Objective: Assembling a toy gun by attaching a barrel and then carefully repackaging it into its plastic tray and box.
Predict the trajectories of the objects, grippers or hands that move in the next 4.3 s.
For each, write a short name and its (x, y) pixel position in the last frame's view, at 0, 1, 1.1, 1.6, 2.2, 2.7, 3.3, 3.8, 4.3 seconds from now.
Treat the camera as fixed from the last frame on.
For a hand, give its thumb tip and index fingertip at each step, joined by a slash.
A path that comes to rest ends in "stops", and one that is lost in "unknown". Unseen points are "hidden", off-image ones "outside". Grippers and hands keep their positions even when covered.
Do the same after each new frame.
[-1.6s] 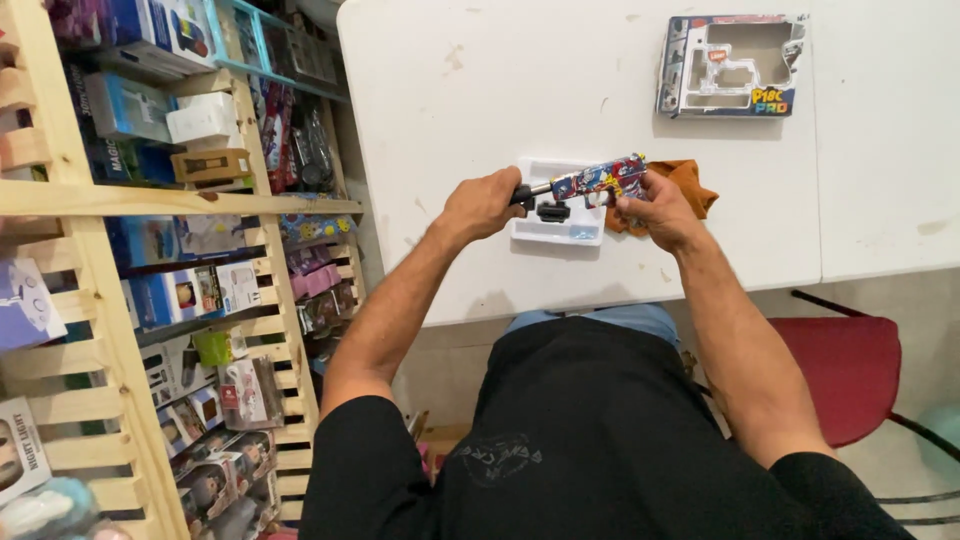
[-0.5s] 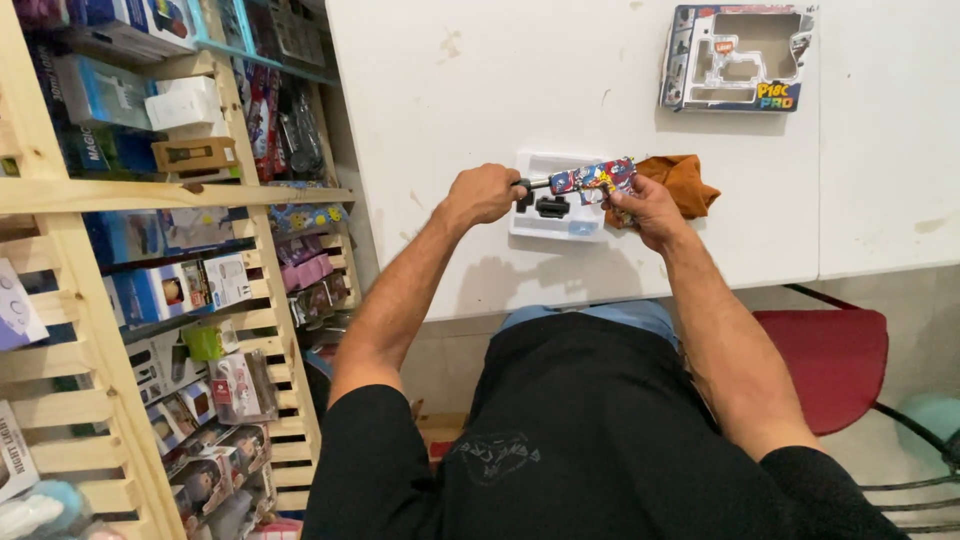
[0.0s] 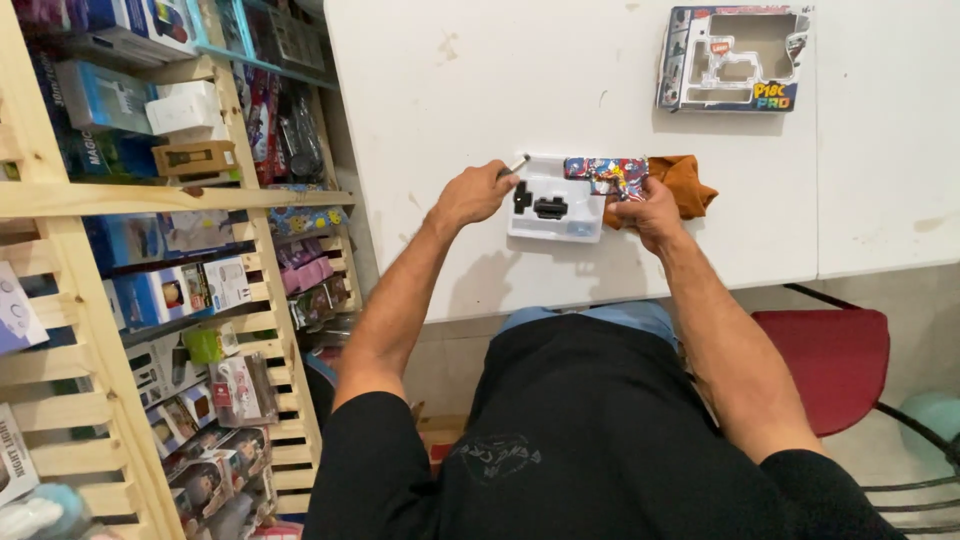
colorful patterned toy gun: (610, 171) (560, 162) (560, 163) (559, 164) (559, 164) (559, 164) (559, 164) (558, 167) (523, 110)
black toy gun barrel: (507, 171) (515, 219) (514, 221) (513, 222) (528, 209) (538, 206) (485, 197) (497, 193) (463, 168)
white plastic tray: (557, 199) (557, 199) (557, 199) (557, 199) (557, 199) (557, 199) (557, 199) (552, 195) (516, 137)
small bag of blue pellets: (579, 228) (579, 228) (579, 228) (579, 228) (587, 205) (584, 212) hidden hidden (640, 191)
orange cloth: (678, 186) (678, 186) (678, 186) (678, 186) (678, 186) (678, 186) (678, 186) (678, 186) (639, 192)
left hand: (515, 177)/(503, 186) (528, 223)/(519, 214) (528, 224)/(520, 214) (526, 225)/(518, 214) (524, 220)/(519, 208) (532, 217)/(540, 201) (504, 204)/(495, 207) (523, 199)/(512, 198) (486, 164)/(476, 163)
right hand: (605, 207)/(624, 186) (587, 205)/(581, 175) (574, 201)/(575, 174) (596, 198)/(597, 186) (594, 203)/(594, 200) (592, 212)/(590, 206) (620, 203)/(620, 202) (596, 214)/(601, 201) (652, 207)/(663, 177)

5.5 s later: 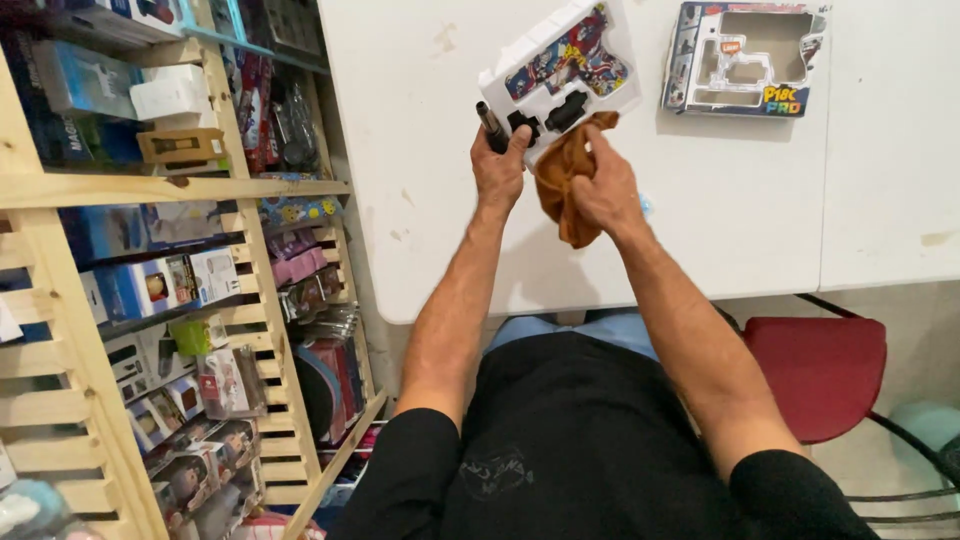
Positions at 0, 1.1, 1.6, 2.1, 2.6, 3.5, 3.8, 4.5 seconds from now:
colorful patterned toy gun: (567, 54) (574, 70) (541, 123) (544, 153) stops
black toy gun barrel: (494, 132) (497, 140) (470, 168) (487, 188) (511, 203) (538, 212) stops
white plastic tray: (558, 83) (563, 99) (530, 154) (535, 180) stops
small bag of blue pellets: (645, 206) (645, 206) (645, 206) (645, 206) (612, 194) (565, 198) hidden hidden
orange cloth: (567, 180) (553, 232) (711, 189) (708, 175) stops
left hand: (526, 120)/(514, 130) (530, 128)/(517, 137) (496, 171)/(490, 167) (497, 193)/(479, 179) (506, 221)/(508, 200) (529, 221)/(537, 206) (542, 217)/(533, 195) (512, 221)/(485, 197)
right hand: (584, 182)/(581, 125) (543, 217)/(525, 167) (731, 212)/(699, 196) (633, 228)/(638, 191) (625, 201)/(627, 192) (586, 213)/(577, 194) (583, 209)/(590, 196) (578, 202)/(593, 190)

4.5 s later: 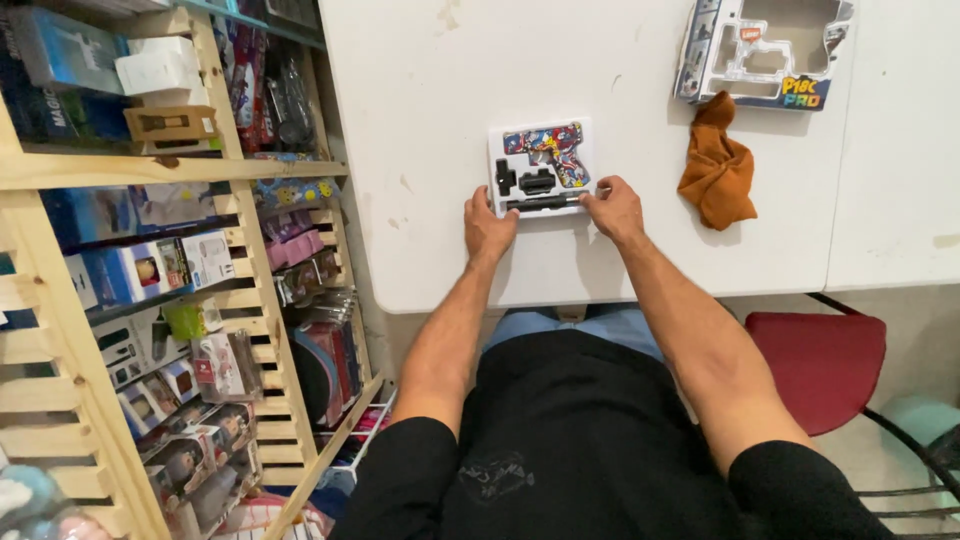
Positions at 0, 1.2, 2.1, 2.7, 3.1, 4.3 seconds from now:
orange cloth: (717, 170) (717, 170) (717, 170) (681, 204) (715, 129) (943, 356)
P18C Pro cardboard toy box: (763, 52) (748, 54) (705, 118) (619, 130) (697, 196) (750, 195)
left hand: (515, 215)/(487, 190) (527, 196)/(508, 165) (663, 162)/(629, 138) (570, 152)/(549, 132) (629, 171)/(613, 151) (747, 228)/(649, 157)
right hand: (583, 198)/(599, 186) (762, 96)/(829, 72) (725, 144)/(759, 124) (692, 227)/(692, 203) (621, 224)/(631, 189) (802, 292)/(881, 256)

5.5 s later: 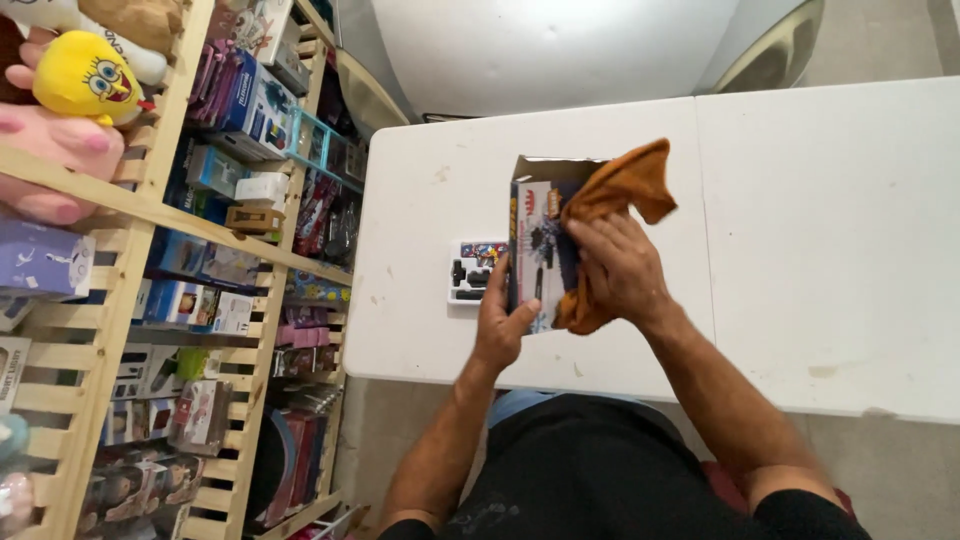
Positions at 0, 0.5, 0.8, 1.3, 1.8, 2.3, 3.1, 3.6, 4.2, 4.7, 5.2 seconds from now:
orange cloth: (612, 202) (599, 308) stops
P18C Pro cardboard toy box: (549, 240) (569, 252) (582, 227) (608, 221) (607, 223) (604, 228) (598, 231) (597, 228) (614, 236) (607, 247) (583, 257)
left hand: (536, 300)/(514, 247) (509, 268)/(508, 225) (507, 230)/(476, 199) (557, 285)/(523, 217) (553, 288)/(514, 220) (550, 289)/(515, 224) (545, 289)/(514, 226) (548, 289)/(514, 225) (625, 343)/(580, 255) (555, 286)/(527, 246) (528, 263)/(499, 231)
right hand: (577, 246)/(562, 222) (697, 251)/(632, 236) (616, 284)/(625, 259) (632, 284)/(643, 254) (631, 284)/(643, 254) (629, 291)/(642, 258) (628, 294)/(638, 259) (628, 289)/(629, 270) (631, 278)/(652, 249) (670, 283)/(671, 249) (686, 287)/(678, 261)

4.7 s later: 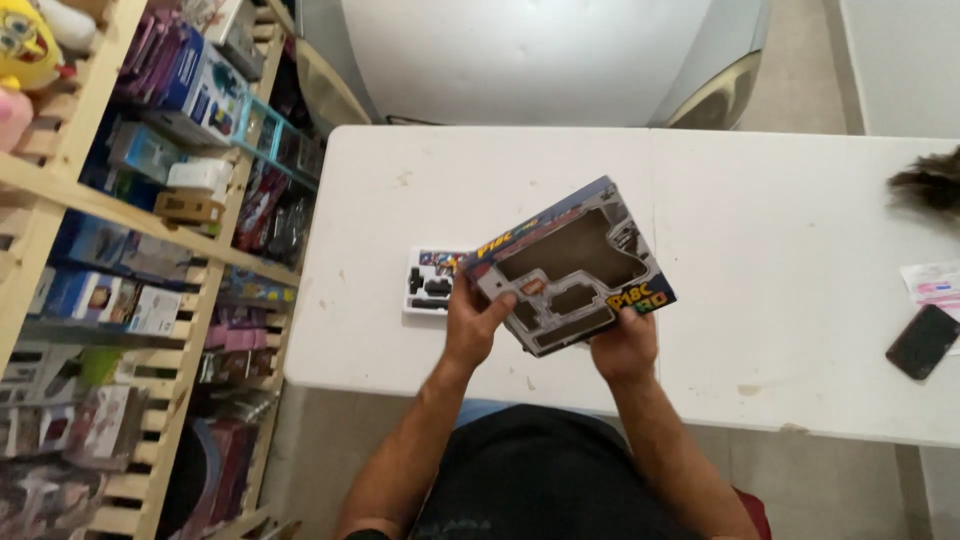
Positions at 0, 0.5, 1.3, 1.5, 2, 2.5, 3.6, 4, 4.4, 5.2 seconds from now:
colorful patterned toy gun: (439, 261) (439, 261) (439, 261) (439, 261) (439, 261) (439, 261) (439, 261) (439, 261) (433, 255) (457, 291)
black toy gun barrel: (429, 303) (429, 303) (429, 303) (429, 303) (429, 303) (429, 303) (429, 303) (429, 303) (438, 302) (424, 282)
P18C Pro cardboard toy box: (567, 267) (544, 275) (528, 298) (529, 293) (533, 309) (544, 356) (516, 358) (350, 354) (330, 341) (331, 263)
left hand: (515, 302)/(489, 261) (492, 279)/(464, 244) (491, 293)/(490, 269) (487, 298)/(489, 267) (502, 303)/(492, 291) (514, 324)/(491, 298) (479, 351)/(456, 309) (345, 364)/(313, 344) (315, 351)/(285, 324) (338, 296)/(335, 274)
right hand: (624, 306)/(626, 273) (638, 310)/(632, 284) (588, 286)/(569, 286) (616, 283)/(591, 279) (571, 329)/(574, 313) (591, 316)/(593, 290) (547, 332)/(552, 287) (497, 309)/(518, 292) (463, 292)/(472, 251) (496, 315)/(509, 308)

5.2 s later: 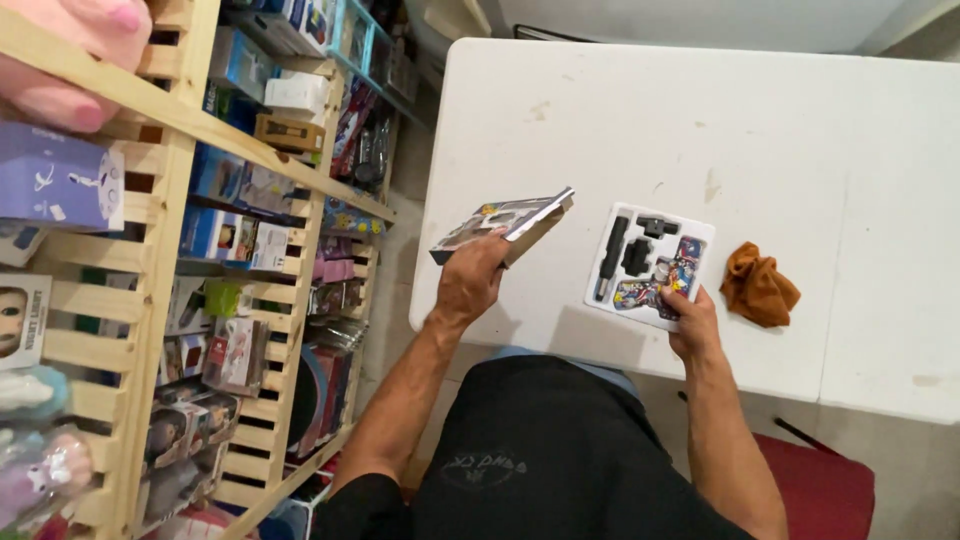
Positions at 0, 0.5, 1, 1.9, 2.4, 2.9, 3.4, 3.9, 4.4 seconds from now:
colorful patterned toy gun: (672, 276) (650, 285) (632, 324) (659, 337) (638, 192) (643, 189) (633, 185) hidden hidden
black toy gun barrel: (612, 255) (630, 220) (567, 338) (617, 392) (589, 280) (591, 289) (586, 286) hidden hidden
white plastic tray: (650, 266) (657, 261) (608, 325) (650, 352) (614, 236) (622, 240) (611, 233) hidden hidden
P18C Pro cardboard toy box: (502, 226) (539, 204) (557, 217) (571, 257) (617, 214) (628, 213) (613, 207) (623, 285) (613, 301)
left hand: (505, 262)/(512, 242) (571, 264)/(579, 261) (550, 272)/(560, 271) (508, 238)/(525, 196) (550, 239)/(535, 182) (568, 257)/(546, 181) (559, 251)/(546, 193) (564, 270)/(569, 221) (579, 296)/(573, 257)
right hand: (658, 285)/(670, 276) (647, 282)/(662, 273) (641, 316)/(631, 299) (691, 289)/(636, 255) (726, 253)/(691, 215) (711, 255)/(709, 221) (664, 269)/(692, 217) (673, 288)/(723, 226) (659, 293)/(706, 267)

